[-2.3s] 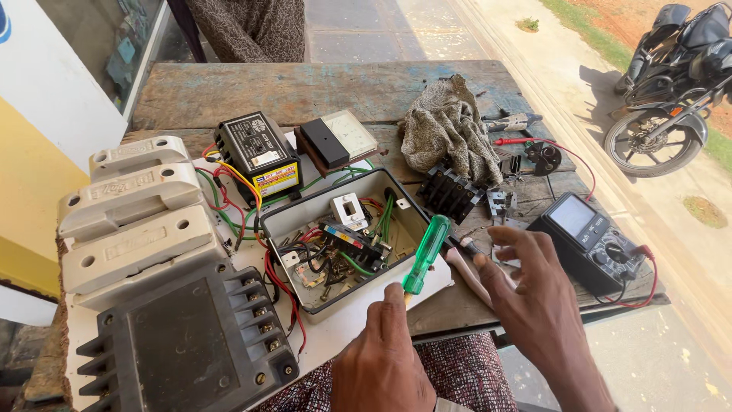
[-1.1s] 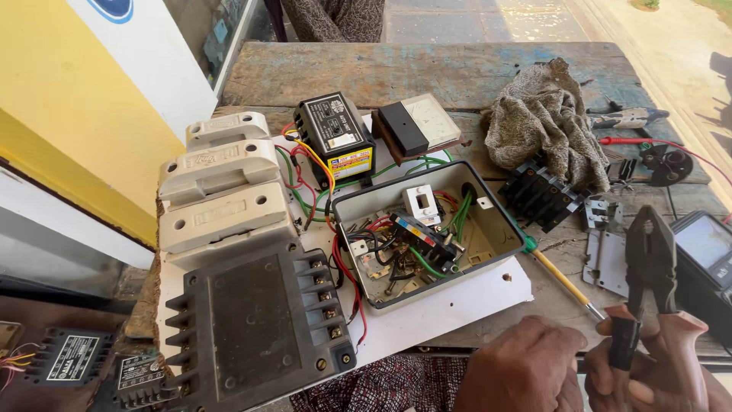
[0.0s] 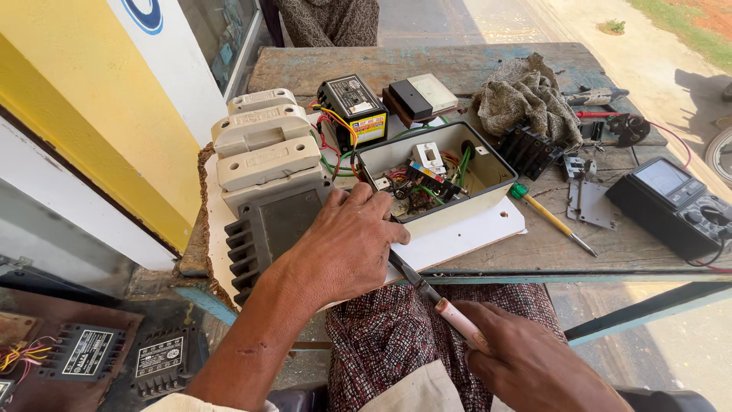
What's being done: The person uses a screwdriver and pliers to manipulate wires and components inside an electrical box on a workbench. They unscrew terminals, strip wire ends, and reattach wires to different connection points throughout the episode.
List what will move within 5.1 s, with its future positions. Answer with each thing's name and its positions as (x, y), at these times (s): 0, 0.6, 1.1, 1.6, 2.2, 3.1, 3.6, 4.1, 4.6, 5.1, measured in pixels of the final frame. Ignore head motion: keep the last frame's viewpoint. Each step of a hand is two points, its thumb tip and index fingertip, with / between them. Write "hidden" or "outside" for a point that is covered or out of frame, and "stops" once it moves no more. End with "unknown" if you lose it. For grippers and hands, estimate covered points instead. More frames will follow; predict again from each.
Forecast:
pliers with pink handles: (440, 303) (455, 301) (460, 290) (474, 275) (459, 267) (449, 261) (446, 254) (447, 251) (443, 256) (460, 267)
red wire: hidden (391, 234) (366, 175) (405, 208) (409, 210) (410, 212) hidden hidden hidden (410, 193)
left hand: (380, 250)/(400, 247) (382, 246)/(402, 239) (371, 177)/(380, 179) (404, 206)/(410, 200) (406, 212)/(411, 208) (408, 213)/(413, 211) (408, 216)/(415, 213) (410, 214)/(414, 214) (411, 217)/(412, 212) (395, 200)/(405, 196)
right hand: (471, 355)/(457, 306) (479, 348)/(454, 311) (488, 333)/(476, 298) (483, 330)/(480, 271) (468, 322)/(468, 263) (462, 320)/(450, 263) (446, 309)/(439, 282) (427, 292)/(424, 266) (420, 292)/(418, 282) (454, 299)/(449, 279)

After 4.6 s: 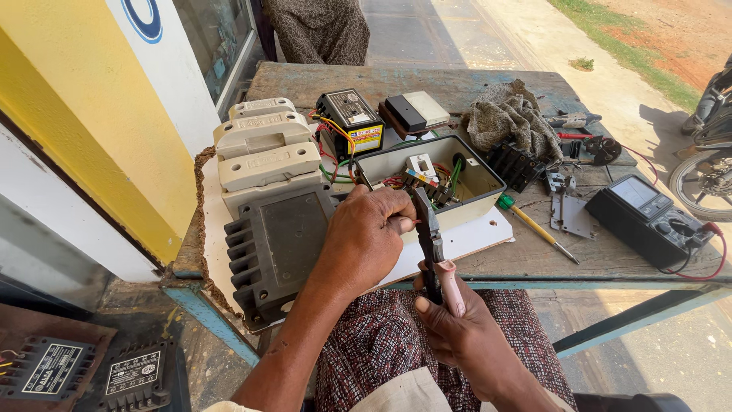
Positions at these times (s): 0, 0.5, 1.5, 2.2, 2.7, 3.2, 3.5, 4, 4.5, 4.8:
pliers with pink handles: (438, 265) (453, 278) (432, 260) (426, 249) (428, 256) (436, 247) (438, 240) (418, 238) (433, 238) (475, 258)
red wire: hidden (409, 203) hidden hidden hidden hidden hidden hidden (385, 182) (384, 194)
left hand: (409, 226)/(410, 221) (394, 210)/(404, 206) (403, 217)/(408, 213) (395, 213)/(392, 215) (400, 221)/(407, 203) (401, 211)/(408, 215) (418, 206)/(410, 206) (405, 154)/(415, 192) (378, 165)/(382, 200) (401, 175)/(412, 190)
right hand: (417, 300)/(413, 291) (448, 308)/(442, 290) (414, 290)/(419, 284) (417, 284)/(425, 258) (421, 299)/(419, 268) (444, 282)/(442, 224) (423, 269)/(426, 241) (395, 233)/(399, 233) (421, 233)/(418, 221) (463, 226)/(443, 227)

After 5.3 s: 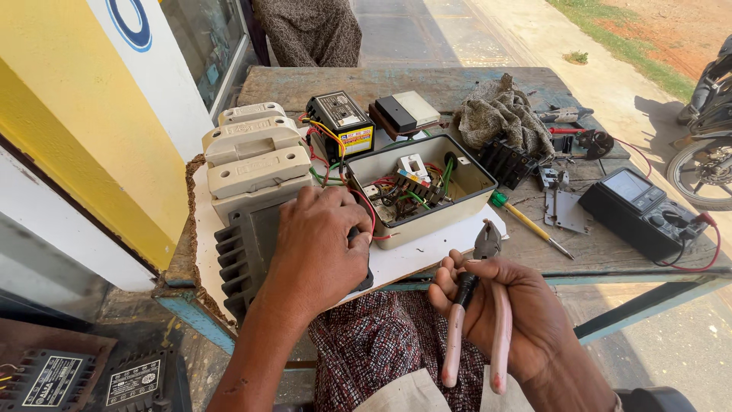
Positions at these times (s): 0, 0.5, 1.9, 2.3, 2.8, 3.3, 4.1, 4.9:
pliers with pink handles: (483, 286) (475, 288) (466, 307) (498, 270) (515, 256) (456, 307) (442, 272) (545, 251)
red wire: hidden hidden (364, 178) (377, 199) (382, 199) (386, 204) (391, 211) hidden
left hand: (364, 238)/(367, 230) (361, 230)/(365, 225) (363, 189)/(366, 184) (353, 188)/(375, 177) (380, 203)/(392, 195) (390, 195)/(388, 196) (384, 207)/(398, 205) (383, 211)/(395, 205)
right hand: (474, 259)/(452, 255) (469, 274)/(445, 260) (453, 291)/(429, 276) (500, 259)/(470, 237) (514, 263)/(477, 248) (440, 318)/(419, 304) (446, 297)/(448, 262) (533, 278)/(538, 258)

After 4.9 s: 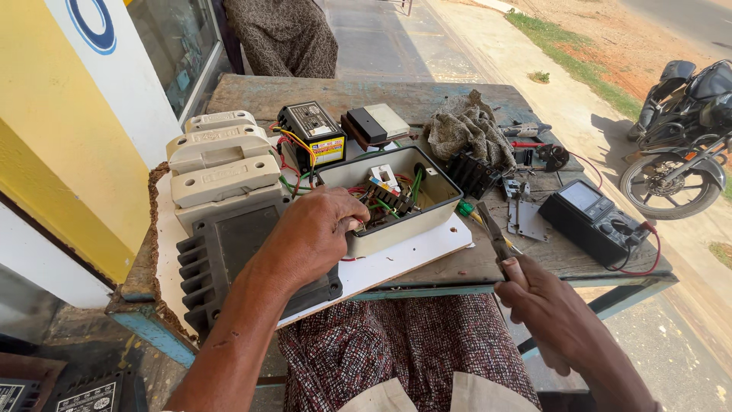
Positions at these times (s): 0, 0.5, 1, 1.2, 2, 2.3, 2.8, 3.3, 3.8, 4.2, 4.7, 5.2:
pliers with pink handles: (509, 262) (495, 250) (480, 248) stops
red wire: hidden hidden (359, 226) (364, 223) (359, 214) (367, 220) (360, 212) (342, 216) (311, 200) (311, 200) hidden hidden
left hand: (353, 223)/(365, 218) (354, 225)/(364, 222) (349, 222)/(364, 218) (351, 218)/(362, 213) (357, 218)/(362, 212) (354, 216)/(361, 211) (355, 216)/(362, 210) (347, 222)/(349, 221) (346, 253)/(349, 255) (342, 250)/(349, 251) (341, 257)/(353, 254) (337, 258)/(350, 256)
right hand: (499, 288)/(503, 268) (470, 247)/(480, 216) (368, 230)/(367, 220) (376, 214)/(375, 235) (371, 209)/(384, 232) (392, 205)/(384, 222) (370, 206)/(377, 237) (358, 272)/(358, 255) (379, 243)/(366, 265) (360, 260)/(373, 249) (361, 270)/(377, 249) (384, 244)/(368, 279)

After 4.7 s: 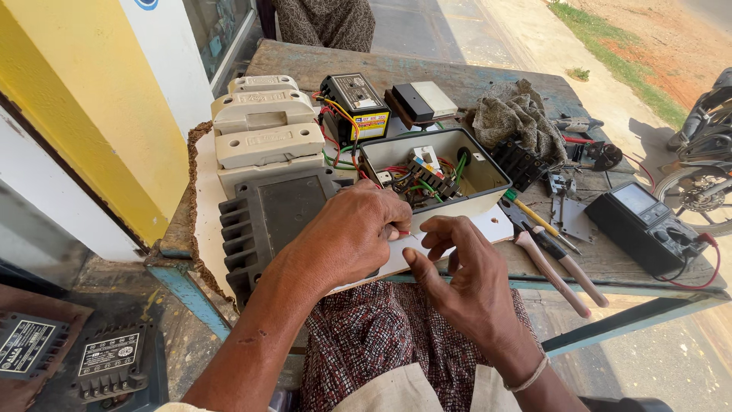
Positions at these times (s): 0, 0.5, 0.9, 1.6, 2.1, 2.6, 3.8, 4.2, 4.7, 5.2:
pliers with pink handles: (538, 241) (538, 241) (538, 241) (538, 241) (538, 241) (538, 241) (545, 239) (601, 222) (491, 275) (492, 274)
right hand: (409, 252)/(426, 232) (436, 228)/(417, 262) (414, 244)/(416, 242) (416, 232)/(409, 232) (417, 243)/(424, 229) (418, 245)/(416, 236) (529, 255)/(551, 248) (605, 240)/(565, 232) (490, 305)/(486, 247) (505, 307)/(496, 248)

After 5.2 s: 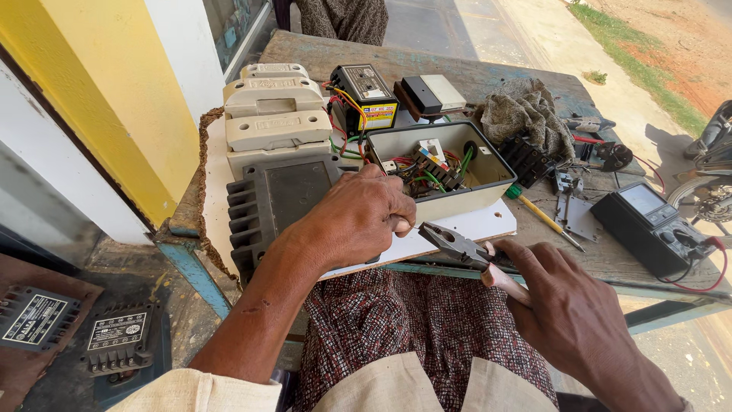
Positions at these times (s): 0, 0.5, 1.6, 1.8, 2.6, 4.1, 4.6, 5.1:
pliers with pink handles: (495, 265) (465, 305) (455, 314) (467, 304) (450, 306) (438, 278) (451, 267) (456, 280)
left hand: (397, 229)/(408, 234) (391, 230)/(399, 233) (399, 230)/(405, 230) (395, 230)/(403, 228) (395, 215)/(405, 215) (383, 202)/(392, 193) (393, 214)/(395, 203) (384, 194)/(387, 193)
right hand: (507, 300)/(501, 241) (459, 327)/(449, 307) (453, 343)/(426, 318) (469, 354)/(460, 337) (466, 356)/(424, 312) (441, 325)/(444, 275) (455, 305)/(462, 262) (470, 321)/(429, 285)

